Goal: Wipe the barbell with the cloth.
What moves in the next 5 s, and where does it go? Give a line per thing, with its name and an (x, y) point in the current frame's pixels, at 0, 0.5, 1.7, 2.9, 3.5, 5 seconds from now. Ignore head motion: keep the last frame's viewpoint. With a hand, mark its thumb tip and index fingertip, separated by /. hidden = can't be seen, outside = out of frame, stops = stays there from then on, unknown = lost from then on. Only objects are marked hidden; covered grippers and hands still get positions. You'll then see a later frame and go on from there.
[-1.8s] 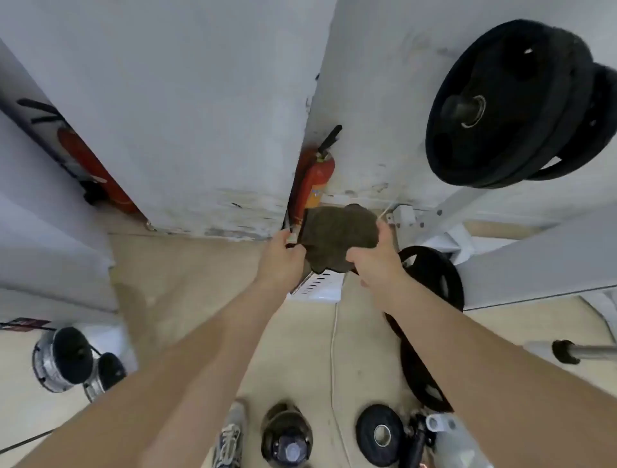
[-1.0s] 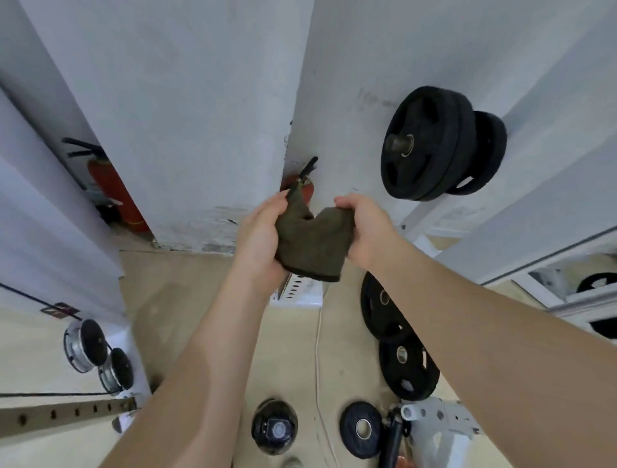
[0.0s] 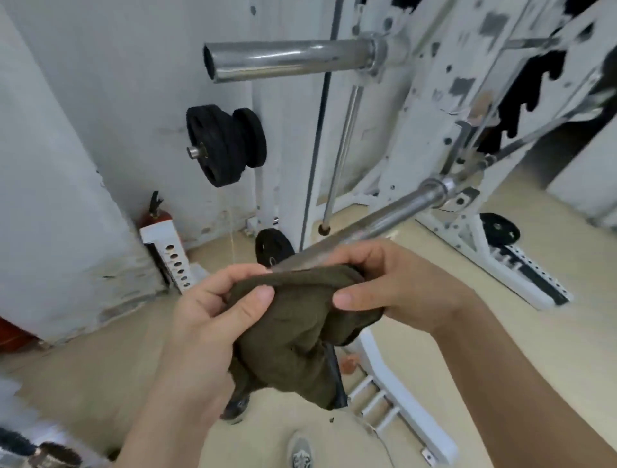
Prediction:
dark olive green cloth: (294, 333) (526, 377) outside (550, 146) (528, 150) (524, 140)
left hand: (277, 295)/(275, 282) (504, 310)/(521, 327) outside (544, 138)/(545, 126) (518, 141)/(510, 142) (518, 143)/(512, 144)
right hand: (327, 302)/(315, 292) (554, 286)/(535, 297) outside (545, 136)/(537, 134) (535, 137)/(528, 135) (528, 127)/(525, 135)

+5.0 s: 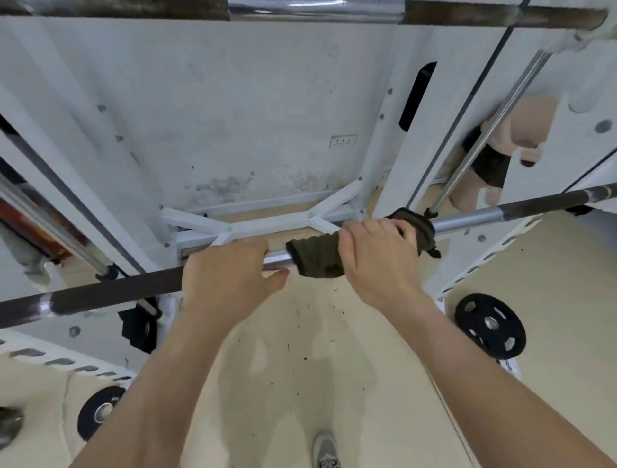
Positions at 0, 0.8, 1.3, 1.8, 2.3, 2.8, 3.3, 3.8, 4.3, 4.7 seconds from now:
dark olive green cloth: (333, 253) (433, 238) (456, 232) (415, 237) (408, 231) (413, 242) (379, 240) (303, 275) (279, 259) (355, 241)
left hand: (282, 263)/(260, 261) (386, 246)/(380, 214) (390, 226)/(382, 211) (359, 239)/(355, 238) (340, 245)/(342, 249) (352, 217)/(343, 230) (313, 266)/(314, 247) (188, 283)/(189, 269) (269, 303)/(280, 268) (332, 255)/(334, 253)
right hand: (345, 228)/(353, 240) (409, 229)/(404, 220) (442, 228)/(434, 206) (412, 214)/(410, 226) (400, 227)/(395, 221) (384, 213)/(392, 229) (338, 250)/(340, 237) (244, 251)/(266, 272) (281, 286)/(276, 241) (357, 251)/(344, 240)

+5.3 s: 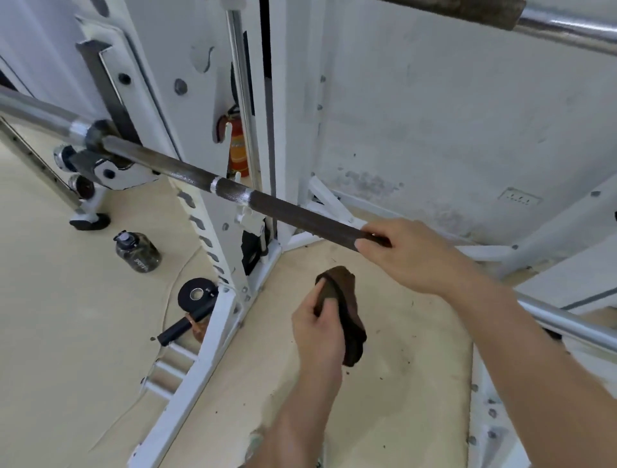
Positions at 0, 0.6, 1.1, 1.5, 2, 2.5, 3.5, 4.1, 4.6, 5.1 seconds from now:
dark olive green cloth: (343, 311) (342, 261) (309, 240) (295, 228) (328, 233) (296, 209) (254, 203) (251, 197) (176, 162) (139, 140)
left hand: (328, 303)/(345, 289) (317, 240)/(334, 229) (291, 219)/(313, 217) (268, 212)/(290, 211) (326, 250)/(330, 222) (281, 220)/(296, 199) (236, 204)/(259, 178) (240, 215)/(247, 169) (146, 184)/(177, 149) (103, 156)/(142, 146)
right hand: (359, 239)/(361, 252) (350, 225)/(365, 252) (353, 227)/(368, 250) (355, 226)/(368, 247) (359, 221)/(349, 227) (343, 220)/(335, 211) (278, 191)/(280, 176) (321, 192)/(319, 204) (186, 153)/(178, 120) (139, 152)/(148, 141)

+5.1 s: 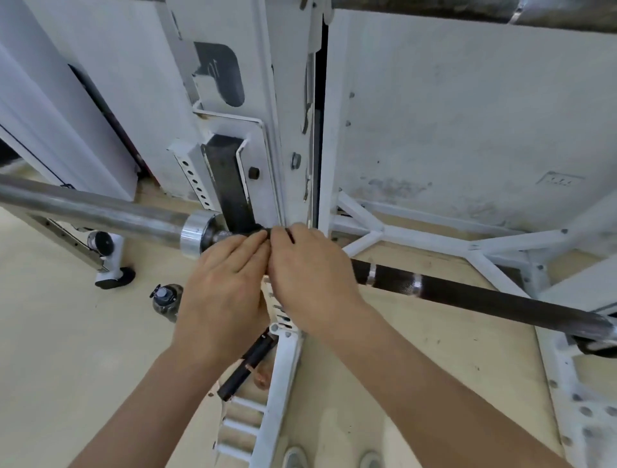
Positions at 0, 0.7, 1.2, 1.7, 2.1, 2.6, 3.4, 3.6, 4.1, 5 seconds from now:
dark olive green cloth: (268, 239) (326, 261) (292, 252) (308, 277) (297, 251) (359, 318) outside outside outside outside
left hand: (245, 275)/(268, 244) (269, 255)/(279, 244) (269, 248)/(282, 227) (269, 248)/(280, 234) (279, 251)/(291, 238) (337, 279)/(323, 271) (372, 280)/(369, 279) (475, 305)/(457, 297) (564, 328)/(548, 320) (539, 316)/(518, 315)
right hand: (271, 254)/(273, 236) (327, 236)/(341, 207) (295, 264)/(309, 264) (306, 251)/(324, 257) (303, 239)/(315, 265) (382, 254)/(389, 274) (543, 274)/(543, 315) (511, 288)/(519, 306) (606, 312)/(599, 319) outside

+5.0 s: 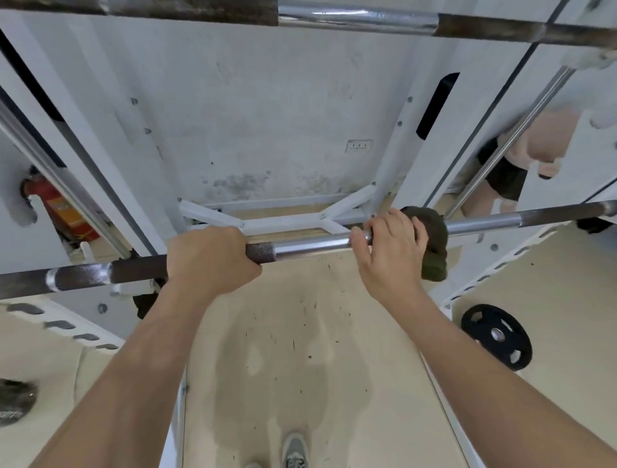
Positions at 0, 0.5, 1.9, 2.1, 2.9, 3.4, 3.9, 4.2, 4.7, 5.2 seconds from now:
dark olive green cloth: (427, 241) (429, 234) (564, 227) (570, 223) outside (614, 219) (606, 221) (601, 217) (611, 215) (590, 218)
left hand: (248, 258)/(230, 264) (244, 255)/(230, 265) (401, 245)/(391, 245) (407, 243)/(399, 239) (507, 223)/(495, 226) (476, 222)/(480, 229) (479, 231)/(474, 230) (480, 227)/(474, 228) stops
right hand: (363, 226)/(368, 238) (381, 218)/(380, 243) (508, 205)/(509, 223) (520, 201)/(510, 221) (568, 189)/(557, 214) (554, 194)/(540, 216) (526, 190)/(528, 205) (539, 205)/(538, 222) (544, 204)/(549, 221) (530, 209)/(525, 223)

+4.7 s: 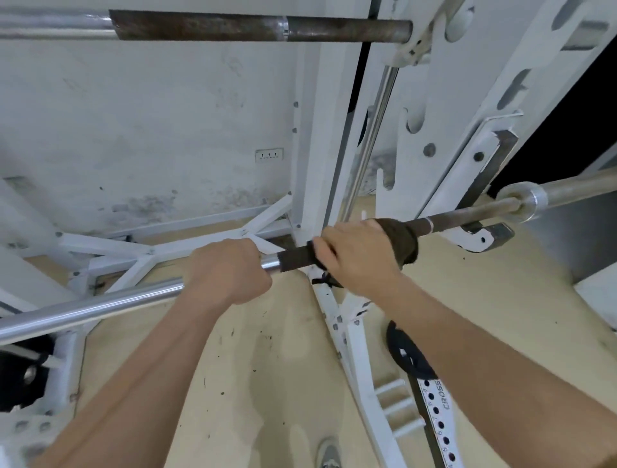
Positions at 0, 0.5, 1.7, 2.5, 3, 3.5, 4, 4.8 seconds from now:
dark olive green cloth: (390, 244) (368, 249) (454, 230) (459, 220) (454, 252) (464, 234) (492, 212) (507, 204)
left hand: (255, 270)/(249, 272) (254, 265)/(247, 271) (365, 237)/(359, 249) (370, 240)/(360, 249) (372, 242)/(363, 247) (381, 240)/(376, 238) (500, 222)/(496, 221) (508, 210)/(511, 197)
right hand: (318, 237)/(334, 254) (294, 247)/(309, 258) (396, 226)/(395, 232) (422, 215)/(425, 222) (448, 205)/(453, 217) (483, 192)/(478, 205) (485, 203)/(477, 198) (506, 188)/(500, 190)

